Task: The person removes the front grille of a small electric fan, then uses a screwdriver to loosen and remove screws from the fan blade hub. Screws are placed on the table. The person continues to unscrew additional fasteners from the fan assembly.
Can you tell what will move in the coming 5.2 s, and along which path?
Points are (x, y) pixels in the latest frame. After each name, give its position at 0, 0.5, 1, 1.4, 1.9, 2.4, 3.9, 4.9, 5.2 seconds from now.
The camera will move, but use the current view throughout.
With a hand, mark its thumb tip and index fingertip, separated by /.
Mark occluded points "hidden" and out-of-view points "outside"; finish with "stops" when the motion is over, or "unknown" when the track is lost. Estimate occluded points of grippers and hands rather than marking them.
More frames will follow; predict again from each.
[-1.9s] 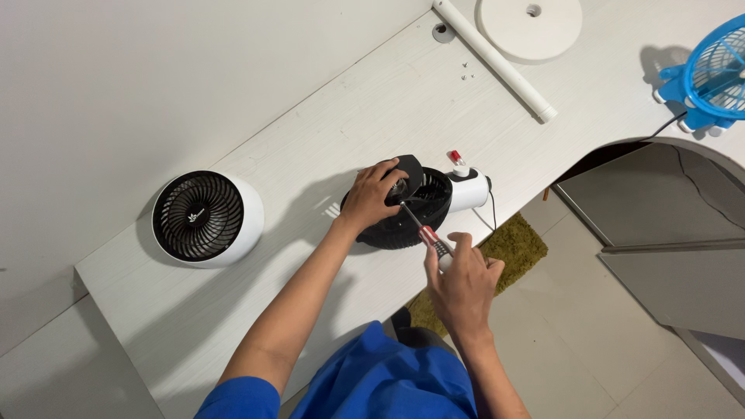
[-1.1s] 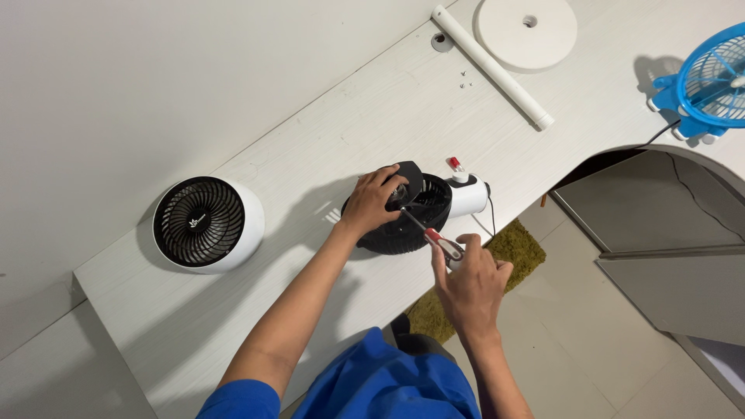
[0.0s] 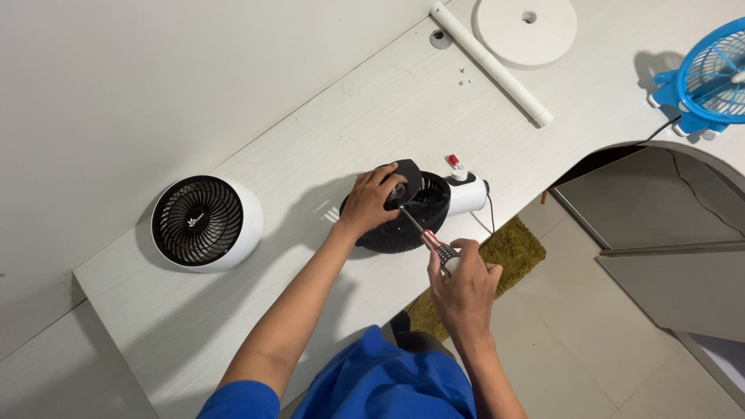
left hand: (398, 212)/(403, 182) (399, 213)/(403, 182) (399, 214)/(404, 182) (398, 215)/(403, 183) (398, 212)/(406, 187) (396, 213)/(396, 204) stops

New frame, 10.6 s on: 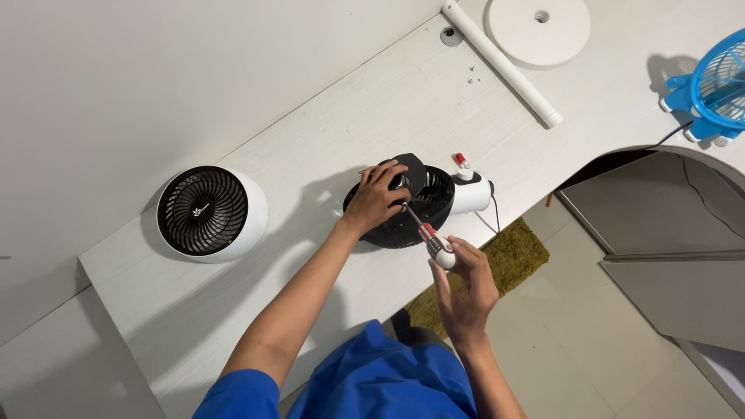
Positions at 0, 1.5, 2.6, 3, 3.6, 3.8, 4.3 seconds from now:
red and white flag-pattern screwdriver: (430, 235) (432, 237) (439, 242) (441, 248) (441, 271) (453, 281) (474, 292)
black and white fan body with blades: (411, 206) (408, 206) (406, 207) (407, 209) (399, 209) stops
left hand: (401, 210)/(403, 203) (401, 211)/(403, 204) (400, 213)/(401, 207) (403, 219)/(403, 213) (405, 234)/(401, 229) (406, 241)/(404, 233) (414, 232)/(410, 223)
right hand: (433, 261)/(452, 244) (440, 261)/(451, 241) (444, 265)/(455, 244) (446, 271)/(457, 250) (448, 292)/(461, 274) (464, 302)/(477, 286) (509, 320)/(514, 308)

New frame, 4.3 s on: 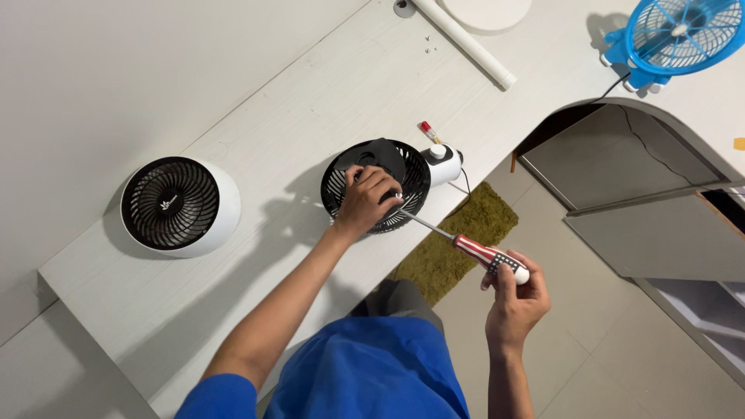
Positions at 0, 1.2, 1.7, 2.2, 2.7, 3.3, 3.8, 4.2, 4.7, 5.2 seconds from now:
red and white flag-pattern screwdriver: (469, 246) (498, 110) (476, 106) (471, 112) (469, 107) (461, 115) stops
black and white fan body with blades: (383, 184) (391, 193) (391, 193) (391, 193) (391, 193) (391, 193) (386, 198) (380, 208) (359, 189) (342, 185)
small red-capped tester screwdriver: (430, 132) (430, 132) (430, 132) (430, 132) (430, 132) (430, 132) (424, 152) (436, 167) (428, 204) (401, 215)
small metal screw: (400, 209) (441, 86) (424, 59) stops
left hand: (405, 199)/(400, 191) (443, 87)/(440, 86) (419, 67)/(421, 65) (422, 64)/(423, 57) (432, 75)/(429, 63) (423, 131)/(419, 122) (377, 183)/(339, 180) (373, 210)/(338, 212) (336, 180)/(322, 172) (302, 180)/(301, 174)
right hand: (505, 264)/(508, 253) (501, 128)/(505, 116) (480, 126)/(479, 105) (478, 132)/(475, 109) (471, 127)/(477, 101) (434, 147)/(438, 142) (429, 160)/(437, 165) (432, 179)/(443, 180) (407, 226)/(425, 213) (375, 246)/(403, 231)

